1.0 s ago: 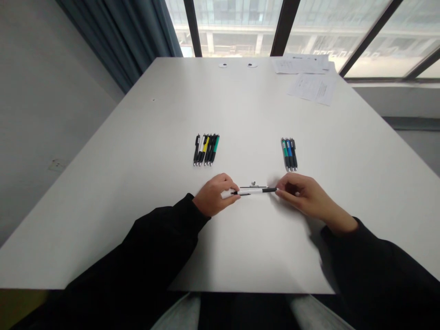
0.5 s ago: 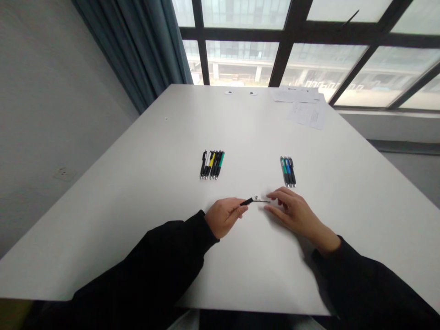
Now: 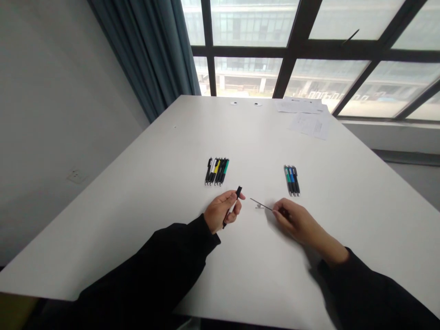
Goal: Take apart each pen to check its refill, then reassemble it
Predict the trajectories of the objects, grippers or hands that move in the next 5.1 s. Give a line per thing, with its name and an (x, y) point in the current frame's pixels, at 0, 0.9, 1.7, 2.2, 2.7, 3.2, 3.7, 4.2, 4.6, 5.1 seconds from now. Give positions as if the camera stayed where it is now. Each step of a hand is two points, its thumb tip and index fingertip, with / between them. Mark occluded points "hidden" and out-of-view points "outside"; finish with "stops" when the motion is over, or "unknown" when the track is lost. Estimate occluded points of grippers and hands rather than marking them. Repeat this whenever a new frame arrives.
white pen with black grip: (232, 207) (241, 226) (243, 228) (245, 229) (246, 228) (245, 227) (246, 228) stops
thin ink refill: (264, 205) (280, 206) (282, 206) (269, 215) (270, 215) hidden hidden hidden hidden hidden
left hand: (239, 193)/(242, 199) (252, 217)/(254, 227) (255, 221)/(256, 231) (260, 223)/(259, 232) (260, 223)/(260, 231) (261, 225)/(261, 232) (262, 225)/(262, 232) (261, 225)/(263, 233) (260, 223)/(261, 233) (255, 217)/(257, 221)
right hand: (273, 213)/(275, 216) (295, 203)/(291, 201) (294, 200)/(291, 200) (270, 217)/(267, 217) (267, 215)/(269, 219) (266, 215)/(270, 224) (267, 216)/(271, 225) (267, 218)/(270, 225) (267, 221)/(268, 222) (263, 211)/(262, 207)

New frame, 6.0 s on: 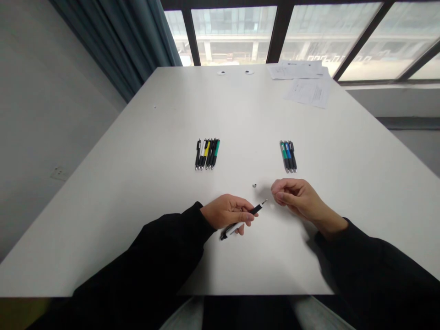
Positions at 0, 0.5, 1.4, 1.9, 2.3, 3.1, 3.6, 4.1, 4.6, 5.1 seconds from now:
silver cone pen tip: (254, 185) (254, 185) (261, 188) (266, 190) (263, 195) (263, 201) hidden hidden hidden hidden
left hand: (257, 220)/(256, 218) (257, 219)/(256, 218) (254, 206)/(260, 197) (254, 207)/(258, 197) (254, 211)/(257, 201) (253, 211)/(254, 207) (255, 213)/(255, 208) (256, 211)/(256, 209) (257, 216)/(255, 209) (259, 218)/(256, 214)
right hand: (275, 195)/(275, 194) (270, 202)/(267, 201) (258, 191)/(250, 187) (269, 192)/(264, 188) (265, 198)/(260, 195) (262, 204)/(259, 203) (258, 201)/(274, 215) (259, 204)/(266, 209) (255, 200)/(270, 210) (256, 198)/(272, 209)

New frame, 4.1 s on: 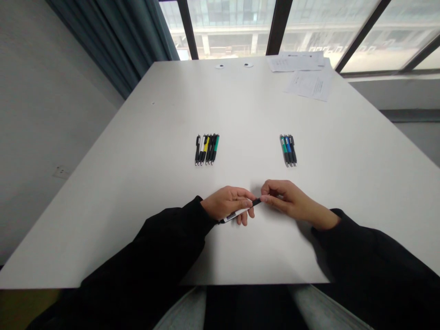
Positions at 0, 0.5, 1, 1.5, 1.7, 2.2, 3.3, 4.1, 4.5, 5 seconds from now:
white pen with black grip: (241, 211) (241, 214) (245, 215) (241, 183) (254, 179) (262, 199) (261, 193) (257, 155) (278, 150) (282, 148)
left hand: (256, 204)/(256, 203) (257, 210)/(255, 204) (259, 212)/(257, 208) (241, 184)/(234, 179) (248, 187)/(244, 182) (266, 213)/(264, 214) (262, 208)/(260, 211) (263, 166)/(256, 166) (255, 163)/(250, 170) (256, 164)/(251, 172)
right hand: (259, 198)/(266, 203) (255, 194)/(270, 204) (256, 192)/(272, 203) (262, 194)/(257, 192) (274, 171)/(271, 173) (270, 175)/(271, 174) (267, 184)/(265, 166) (262, 177)/(263, 187) (279, 167)/(282, 175) (283, 165)/(286, 174)

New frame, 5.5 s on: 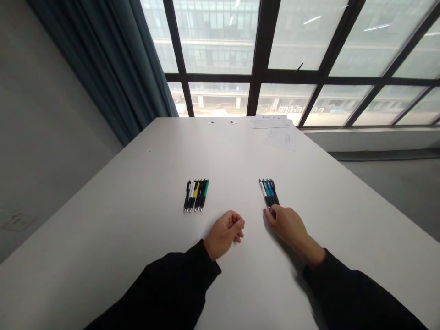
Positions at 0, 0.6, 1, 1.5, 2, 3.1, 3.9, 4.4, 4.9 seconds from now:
green pen with black grip: (205, 194) (205, 192) (205, 192) (216, 198) (236, 220) (238, 216) (239, 219) (239, 220) (255, 243)
left hand: (244, 219)/(241, 223) (207, 205)/(202, 206) (207, 205)/(203, 206) (210, 206)/(214, 204) (219, 221)/(213, 221) (217, 216)/(216, 219) (217, 216)/(215, 226) (218, 217)/(213, 233) (257, 271)/(258, 283)
right hand: (267, 209)/(273, 220) (264, 214)/(273, 224) (264, 214)/(273, 224) (262, 216)/(271, 226) (259, 223)/(257, 221) (262, 216)/(261, 217) (262, 216)/(264, 227) (262, 215)/(265, 229) (256, 205)/(255, 215)

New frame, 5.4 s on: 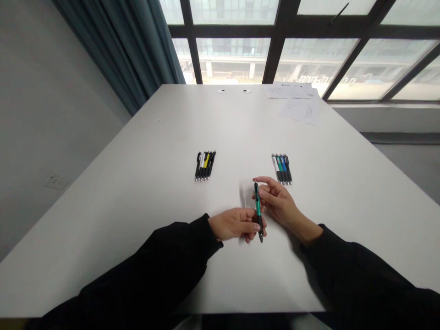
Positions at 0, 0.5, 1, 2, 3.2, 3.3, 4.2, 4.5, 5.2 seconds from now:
green pen with black grip: (258, 212) (257, 211) (257, 214) (227, 217) (224, 206) (224, 206) (222, 204) (220, 202) (219, 198)
left hand: (265, 228)/(263, 227) (261, 226)/(262, 225) (260, 230)/(262, 228) (251, 209)/(235, 218) (245, 198)/(242, 216) (245, 198)/(244, 214) (251, 204)/(245, 213) (249, 203)/(248, 209) (245, 198)/(245, 205)
right hand: (259, 191)/(254, 181) (259, 194)/(255, 182) (258, 197)/(254, 185) (251, 205)/(261, 218) (252, 205)/(251, 201) (252, 207)/(252, 205) (252, 210)/(252, 213) (252, 209)/(248, 206) (259, 209)/(249, 205)

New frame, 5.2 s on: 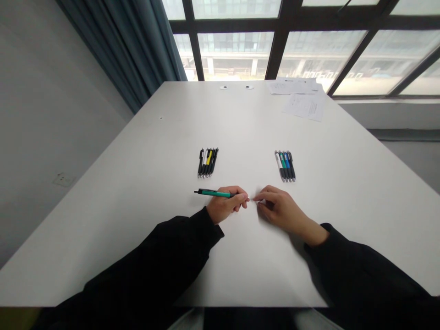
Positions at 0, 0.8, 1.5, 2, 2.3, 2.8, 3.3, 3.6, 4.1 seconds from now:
left hand: (248, 194)/(248, 201) (252, 198)/(251, 205) (250, 198)/(249, 201) (242, 190)/(241, 195) (243, 190)/(242, 195) (243, 190)/(242, 195) (243, 190)/(241, 195) (243, 190)/(242, 195) (252, 198)/(250, 201)

